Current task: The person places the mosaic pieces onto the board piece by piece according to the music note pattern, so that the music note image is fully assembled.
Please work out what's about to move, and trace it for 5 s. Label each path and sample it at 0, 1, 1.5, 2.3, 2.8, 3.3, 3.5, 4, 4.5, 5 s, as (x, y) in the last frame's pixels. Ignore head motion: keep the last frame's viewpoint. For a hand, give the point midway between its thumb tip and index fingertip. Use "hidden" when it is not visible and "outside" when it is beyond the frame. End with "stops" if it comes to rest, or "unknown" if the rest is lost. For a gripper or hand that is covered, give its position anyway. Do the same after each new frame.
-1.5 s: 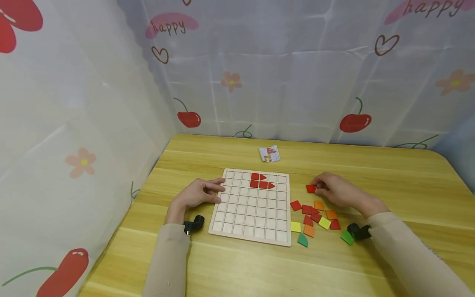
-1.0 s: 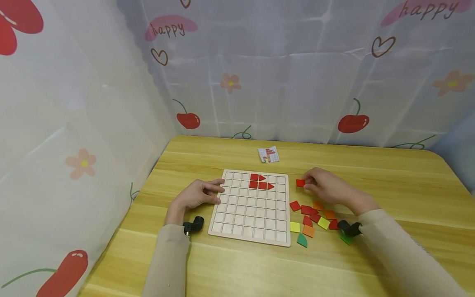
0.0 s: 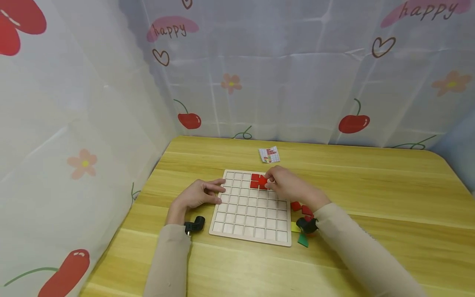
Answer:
red square tile: (263, 181) (254, 193) stops
right hand: (269, 183) (260, 193) (263, 190) (285, 196) (296, 206) (296, 205) (296, 206) (301, 214) (302, 213) (300, 204)

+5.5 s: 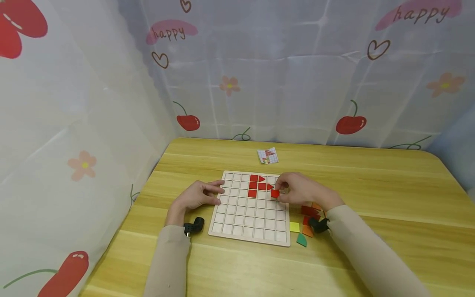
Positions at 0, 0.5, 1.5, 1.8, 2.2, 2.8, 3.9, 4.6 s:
red square tile: (275, 194) (267, 192) (261, 194) stops
red square tile: (307, 210) (307, 210) (307, 210) (307, 210) (307, 210) (307, 210) (304, 204) (296, 196)
right hand: (281, 195) (272, 194) (267, 194) (272, 192) (285, 197) (301, 206) (308, 205) (300, 197)

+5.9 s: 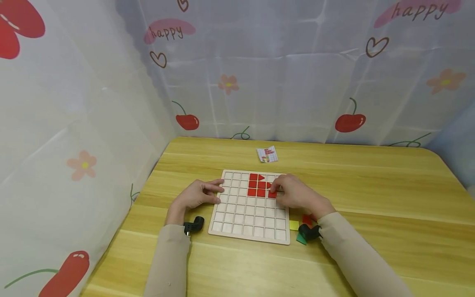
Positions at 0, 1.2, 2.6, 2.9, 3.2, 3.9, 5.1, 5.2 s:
red triangle tile: (313, 210) (313, 210) (312, 209) (309, 206) (303, 200) (288, 193) (278, 196) (279, 195)
right hand: (278, 195) (305, 202) (311, 210) (310, 207) (304, 201) (289, 193) (280, 195) (282, 194)

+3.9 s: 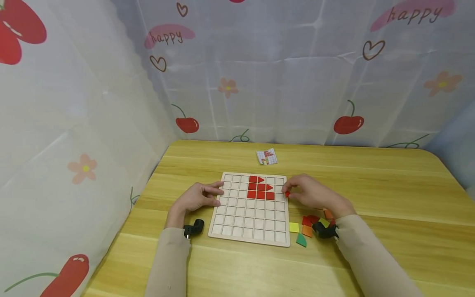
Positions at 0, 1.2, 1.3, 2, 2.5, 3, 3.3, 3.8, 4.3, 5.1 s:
red triangle tile: (287, 195) (278, 198) stops
orange square tile: hidden hidden hidden hidden (318, 205) (319, 204) (316, 201) (301, 192) (277, 197) (256, 200)
right hand: (289, 195) (280, 197) (282, 196) (303, 201) (317, 205) (321, 206) (319, 202) (304, 194) (280, 198) (259, 202)

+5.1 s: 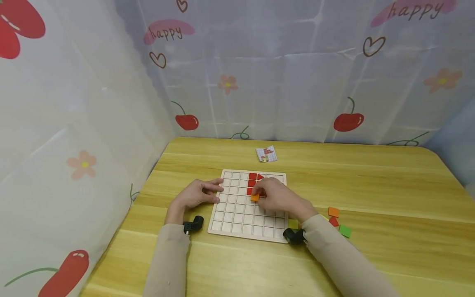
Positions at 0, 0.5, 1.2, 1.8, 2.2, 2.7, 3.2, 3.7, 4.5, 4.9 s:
green square tile: (345, 232) (345, 232) (345, 232) (345, 232) (345, 232) (345, 232) (345, 232) (345, 231) (345, 228) (338, 215)
right hand: (259, 199) (256, 201) (262, 199) (279, 202) (298, 205) (317, 217) (337, 227) (347, 234) (349, 230) (343, 216)

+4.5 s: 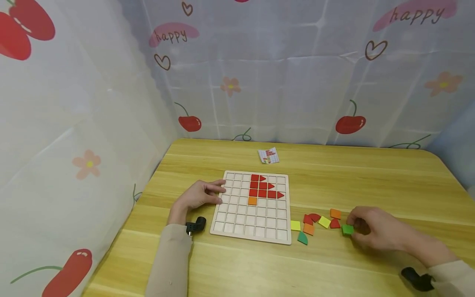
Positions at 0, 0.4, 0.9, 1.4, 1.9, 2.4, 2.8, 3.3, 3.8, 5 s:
green square tile: (347, 229) (340, 216) (321, 204) (293, 197) (273, 200) (254, 205) (252, 211) stops
right hand: (351, 231) (344, 218) (326, 204) (299, 199) (278, 202) (260, 207) (259, 213) (259, 211) (259, 211) (303, 209)

